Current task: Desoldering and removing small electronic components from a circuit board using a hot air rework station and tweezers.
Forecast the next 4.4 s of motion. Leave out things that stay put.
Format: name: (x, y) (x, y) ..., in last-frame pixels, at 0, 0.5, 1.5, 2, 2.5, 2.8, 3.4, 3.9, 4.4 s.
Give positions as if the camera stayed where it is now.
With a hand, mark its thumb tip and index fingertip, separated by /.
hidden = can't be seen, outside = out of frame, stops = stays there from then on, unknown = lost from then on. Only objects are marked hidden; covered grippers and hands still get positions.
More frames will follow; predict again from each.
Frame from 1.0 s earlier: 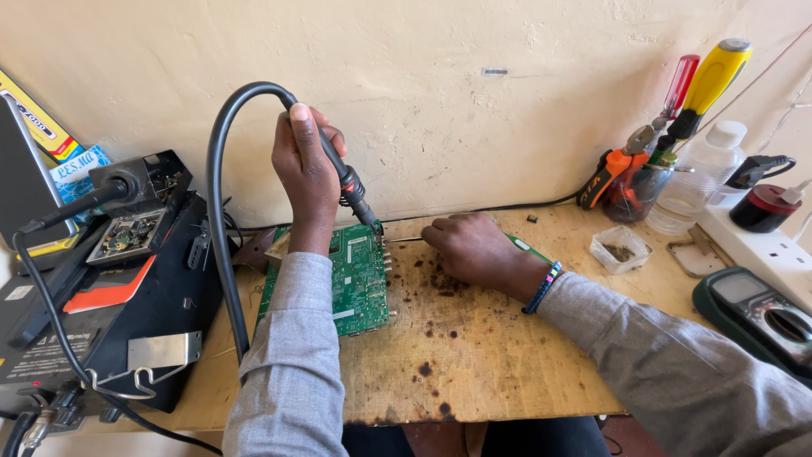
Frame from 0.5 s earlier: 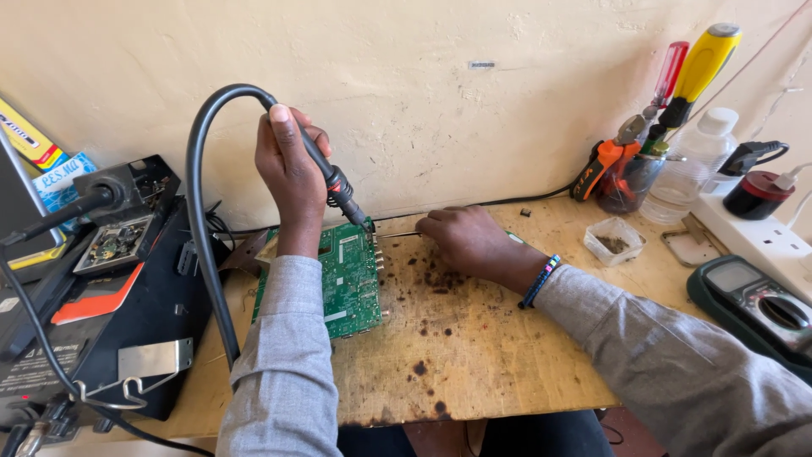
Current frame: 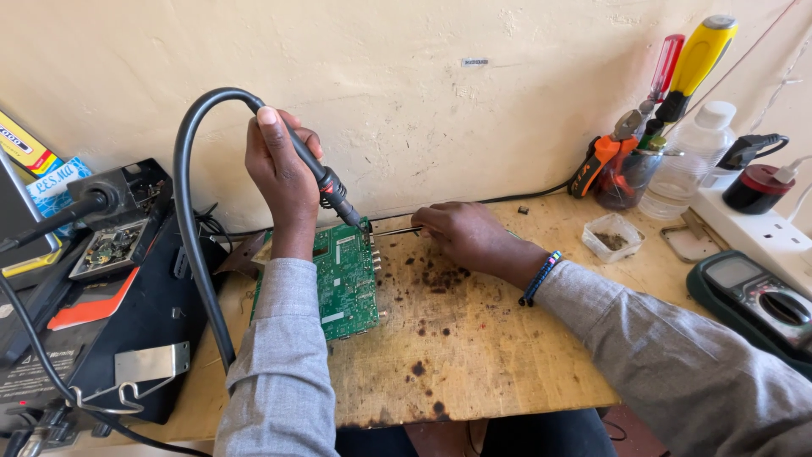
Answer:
metal tweezers: (407, 230) (408, 232) (403, 237) (403, 237) (399, 244) (415, 229) (406, 234) stops
left hand: (263, 113)/(301, 124) (266, 113)/(299, 124) (264, 112)/(298, 124) (264, 113)/(298, 124) (262, 113)/(296, 125) (244, 111)/(283, 123) (249, 112)/(288, 123) stops
right hand: (425, 227)/(416, 225) (420, 228)/(415, 232) (435, 233)/(407, 240) (432, 235)/(410, 242) (432, 242)/(410, 248) (437, 225)/(419, 230) (417, 228)/(415, 230) (418, 225)/(418, 227) (414, 231)/(415, 233)

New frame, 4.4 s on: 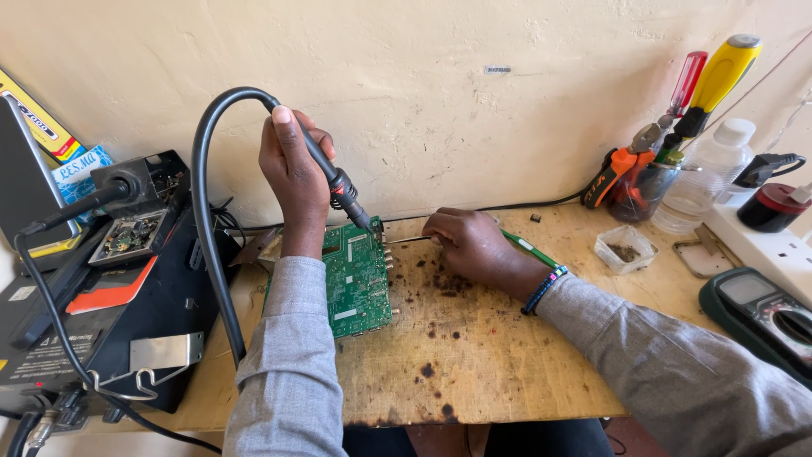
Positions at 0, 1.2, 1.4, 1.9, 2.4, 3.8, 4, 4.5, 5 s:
metal tweezers: (419, 239) (414, 245) (414, 244) (416, 242) (432, 219) (416, 235) (416, 236) (415, 241) (425, 234)
right hand: (427, 235)/(428, 237) (442, 243)/(420, 247) (444, 245)/(419, 246) (442, 240)/(423, 246) (446, 218)/(442, 217) (430, 227)/(427, 230) (430, 228)/(425, 231) (432, 233)/(422, 238) (441, 227)/(432, 232)

